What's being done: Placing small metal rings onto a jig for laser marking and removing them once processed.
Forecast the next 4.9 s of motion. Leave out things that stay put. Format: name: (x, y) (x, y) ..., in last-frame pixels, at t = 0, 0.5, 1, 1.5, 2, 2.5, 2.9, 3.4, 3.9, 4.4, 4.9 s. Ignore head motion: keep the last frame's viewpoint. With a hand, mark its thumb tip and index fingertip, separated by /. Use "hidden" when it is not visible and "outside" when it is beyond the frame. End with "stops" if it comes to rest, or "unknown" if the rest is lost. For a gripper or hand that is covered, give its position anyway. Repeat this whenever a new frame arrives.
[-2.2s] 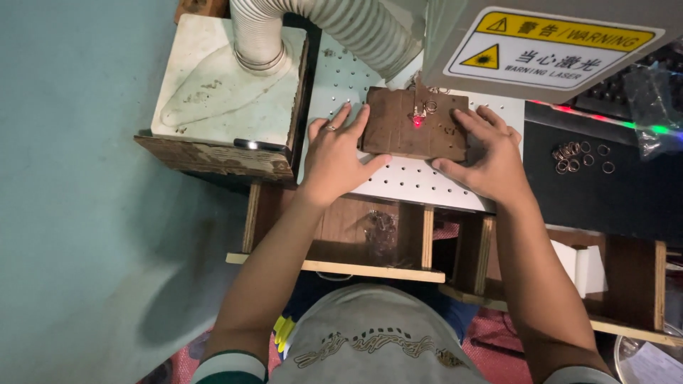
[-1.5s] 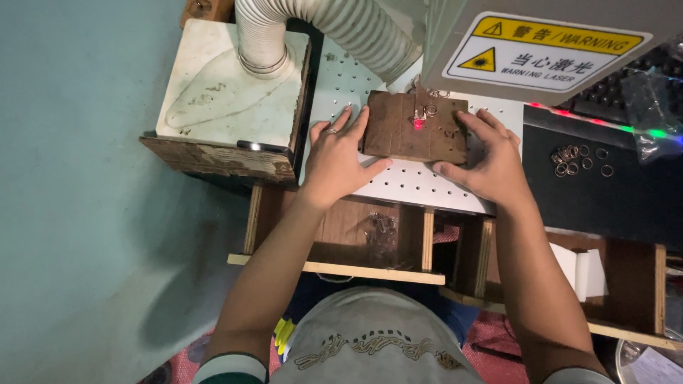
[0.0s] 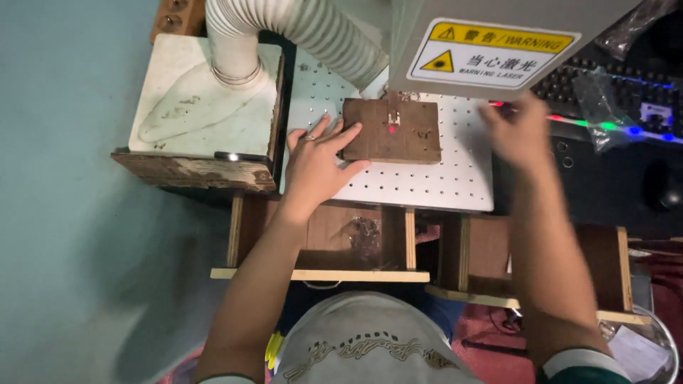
bunch of small metal rings: (531, 154) (533, 158) (507, 164) (478, 170) (448, 177) (391, 171) (399, 173) (388, 177) stops
right hand: (483, 106)/(488, 92) (525, 155)/(530, 139) (527, 156)/(530, 160) (549, 143)/(551, 133) (452, 183)/(448, 172) (394, 179)/(393, 171) (407, 179)/(409, 170) (387, 176)/(393, 174) (405, 181)/(409, 170) (406, 178)/(406, 173) (416, 176)/(413, 171)

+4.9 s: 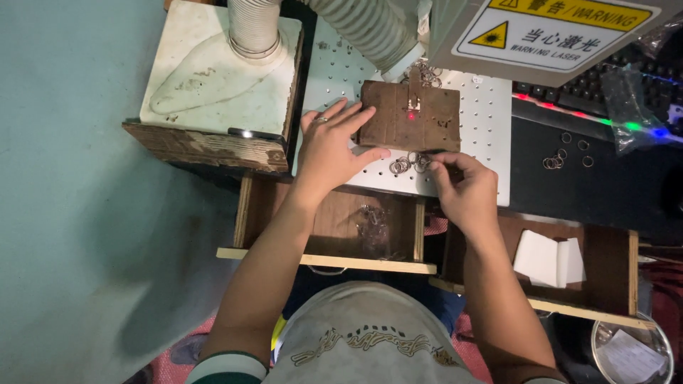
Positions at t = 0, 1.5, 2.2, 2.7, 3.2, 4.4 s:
small metal ring: (426, 161) (414, 113) (414, 113) (414, 113) (414, 113) hidden
left hand: (389, 155)/(374, 110) (405, 113)/(407, 110) (385, 156)/(360, 100) (381, 155)/(363, 105) (379, 154)/(362, 106) (377, 150)/(372, 113)
right hand: (435, 167)/(432, 162) (424, 114)/(421, 110) (432, 158)/(453, 111) (433, 160)/(454, 110) (432, 160)/(453, 110) (438, 129)/(437, 125)

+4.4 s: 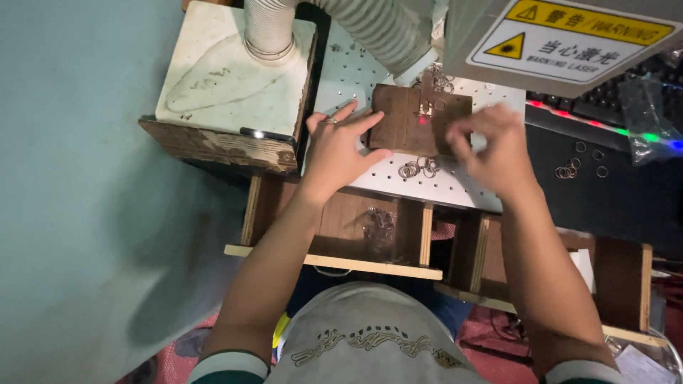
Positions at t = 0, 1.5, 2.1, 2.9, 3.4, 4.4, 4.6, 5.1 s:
small metal ring: hidden (437, 121) (426, 119) stops
left hand: (386, 154)/(383, 116) (386, 155)/(383, 118) (412, 119)/(414, 110) (403, 130)/(397, 102) (394, 159)/(375, 102) (391, 160)/(375, 102) (392, 163)/(373, 100) (394, 165)/(383, 102)
right hand: (449, 134)/(447, 130) (447, 121)/(439, 121) (438, 120)/(436, 116) (451, 139)/(470, 110) (445, 162)/(462, 114) (445, 164)/(461, 115) (446, 166)/(461, 115) (440, 125)/(445, 100)

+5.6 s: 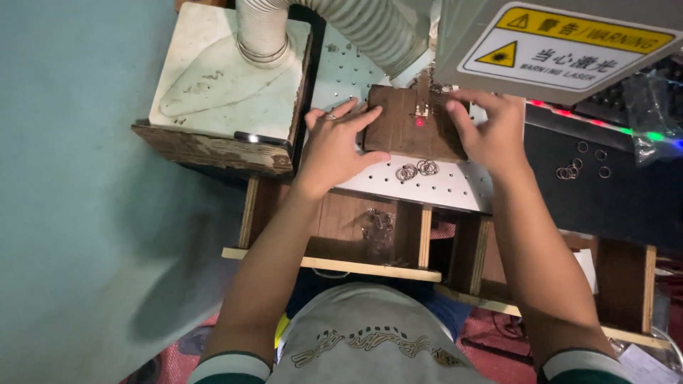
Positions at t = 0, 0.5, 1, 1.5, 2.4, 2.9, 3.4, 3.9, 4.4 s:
small metal ring: hidden (397, 167) (442, 132) (439, 136) (426, 121) stops
left hand: (386, 159)/(381, 111) (385, 159)/(381, 111) (385, 160)/(382, 111) (384, 159)/(381, 113) (409, 124)/(412, 113) (413, 120)/(416, 115) (415, 120)/(416, 117) (416, 122)/(416, 117) (387, 160)/(371, 106)
right hand: (450, 108)/(450, 100) (402, 171)/(398, 167) (441, 134)/(441, 129) (446, 139)/(441, 133) (438, 123)/(435, 118) (435, 117)/(432, 116) (432, 117)/(430, 116) (432, 118)/(428, 116) (443, 169)/(462, 118)

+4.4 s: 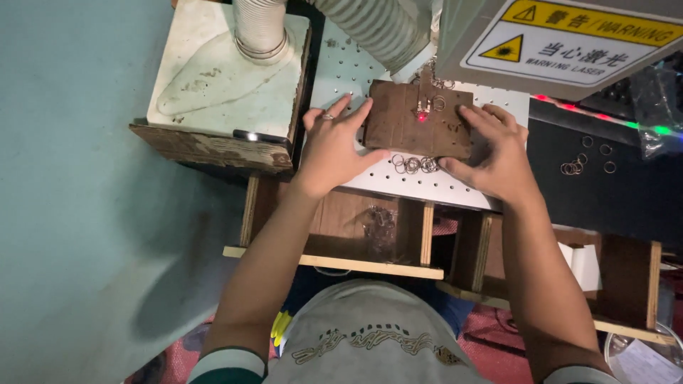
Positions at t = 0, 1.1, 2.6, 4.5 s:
left hand: (386, 156)/(370, 101) (382, 151)/(370, 99) (401, 174)/(395, 173) (402, 165)/(404, 162)
right hand: (444, 165)/(463, 112) (440, 166)/(463, 114) (423, 122)/(427, 109) unknown

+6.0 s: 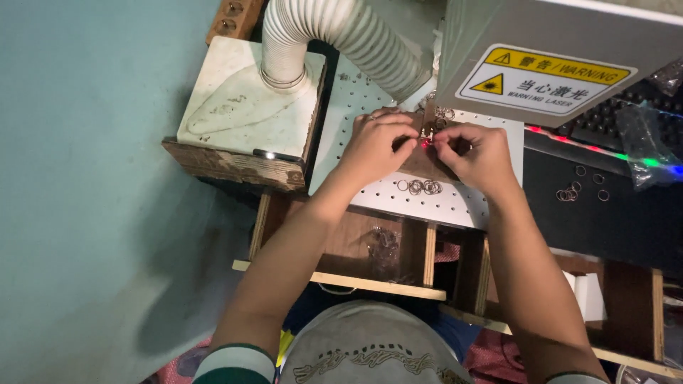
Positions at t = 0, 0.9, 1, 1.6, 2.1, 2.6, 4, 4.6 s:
left hand: (413, 142)/(416, 136) (419, 141)/(420, 136) (419, 139)/(420, 136) (391, 177)/(378, 124) (392, 175)/(377, 127) (391, 175)/(377, 128) (397, 179)/(393, 165) (402, 185)/(399, 187)
right hand: (439, 146)/(437, 140) (434, 140)/(432, 136) (434, 140)/(433, 136) (439, 185)/(465, 138) (441, 185)/(458, 142) (443, 184)/(459, 143) (436, 141)/(435, 136) (448, 145)/(448, 138)

